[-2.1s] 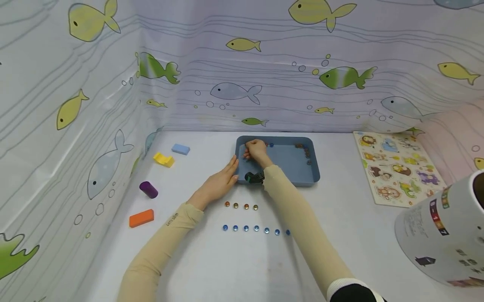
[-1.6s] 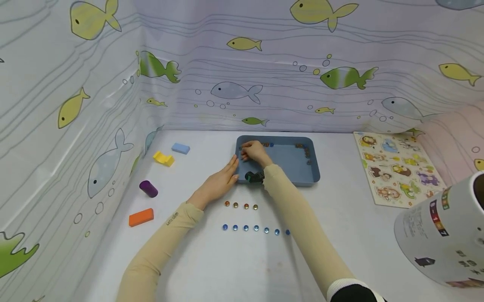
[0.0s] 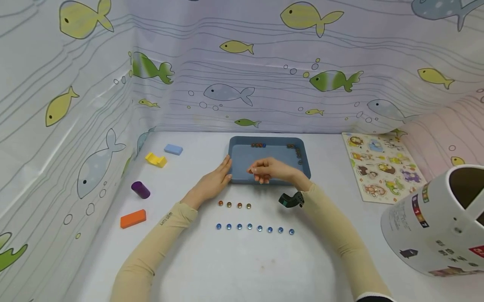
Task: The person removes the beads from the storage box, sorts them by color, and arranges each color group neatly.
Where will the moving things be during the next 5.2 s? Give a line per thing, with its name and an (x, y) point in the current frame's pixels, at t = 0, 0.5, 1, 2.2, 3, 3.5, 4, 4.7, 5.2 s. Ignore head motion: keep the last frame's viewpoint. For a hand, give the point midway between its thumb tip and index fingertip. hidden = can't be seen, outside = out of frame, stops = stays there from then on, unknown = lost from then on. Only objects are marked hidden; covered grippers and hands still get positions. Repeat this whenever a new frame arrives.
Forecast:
amber glass bead: (249, 170) (258, 203) stops
amber glass bead: hidden hidden hidden hidden (260, 145) (262, 147) (264, 147) (268, 153) (270, 169)
right hand: (246, 172) (254, 205) (253, 208) (258, 141) (256, 145) (257, 149) (259, 148) (263, 153) (266, 171)

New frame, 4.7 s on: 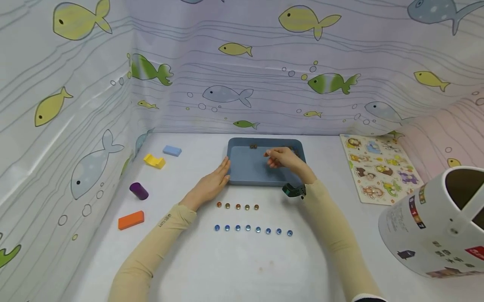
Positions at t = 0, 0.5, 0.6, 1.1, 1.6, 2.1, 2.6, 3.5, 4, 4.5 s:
amber glass bead: (266, 154) (269, 171) (268, 176) (266, 194) (266, 207) stops
right hand: (262, 154) (264, 172) (264, 176) (263, 198) (261, 211) (267, 217) (262, 209) (261, 206) (255, 157) (248, 144)

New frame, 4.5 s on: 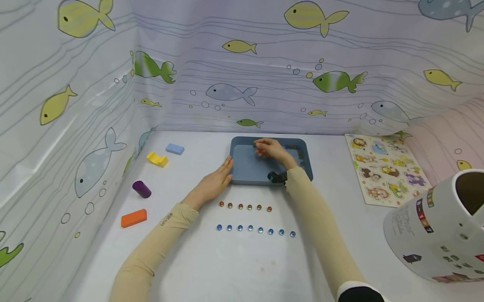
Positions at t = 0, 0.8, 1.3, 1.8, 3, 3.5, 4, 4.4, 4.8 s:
amber glass bead: (257, 146) (258, 146) (264, 153) (272, 154) (272, 164) (279, 206) stops
right hand: (251, 143) (254, 147) (260, 150) (268, 153) (267, 165) (275, 209) (272, 213) (272, 211) (274, 181)

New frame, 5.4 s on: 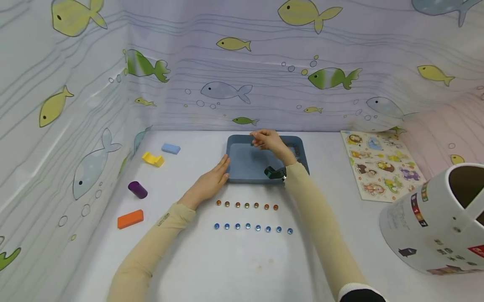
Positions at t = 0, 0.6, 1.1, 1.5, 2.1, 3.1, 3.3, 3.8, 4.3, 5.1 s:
amber glass bead: (252, 144) (252, 143) (252, 150) (255, 153) (264, 150) (282, 182) (287, 196) (285, 207) stops
right hand: (248, 135) (247, 142) (248, 149) (250, 152) (259, 150) (278, 184) (284, 198) (282, 209) (279, 212) (282, 151)

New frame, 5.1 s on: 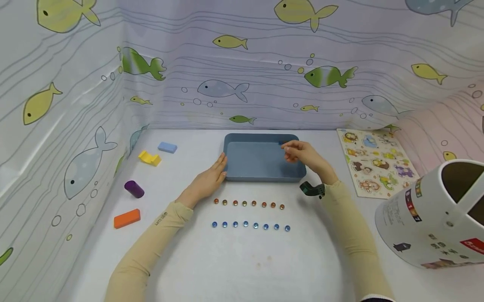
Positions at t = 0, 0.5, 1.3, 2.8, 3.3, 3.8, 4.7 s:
blue glass bead: hidden hidden (280, 147) (291, 192) (298, 227) stops
right hand: (279, 149) (275, 141) (275, 147) (286, 194) (292, 232) (291, 231) (275, 164)

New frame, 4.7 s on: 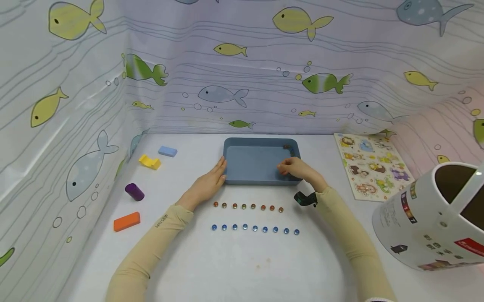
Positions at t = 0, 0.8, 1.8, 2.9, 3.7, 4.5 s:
blue glass bead: hidden hidden (271, 147) (300, 152) (308, 229) (306, 233)
right hand: (274, 167) (275, 141) (268, 147) (296, 154) (304, 233) (303, 206)

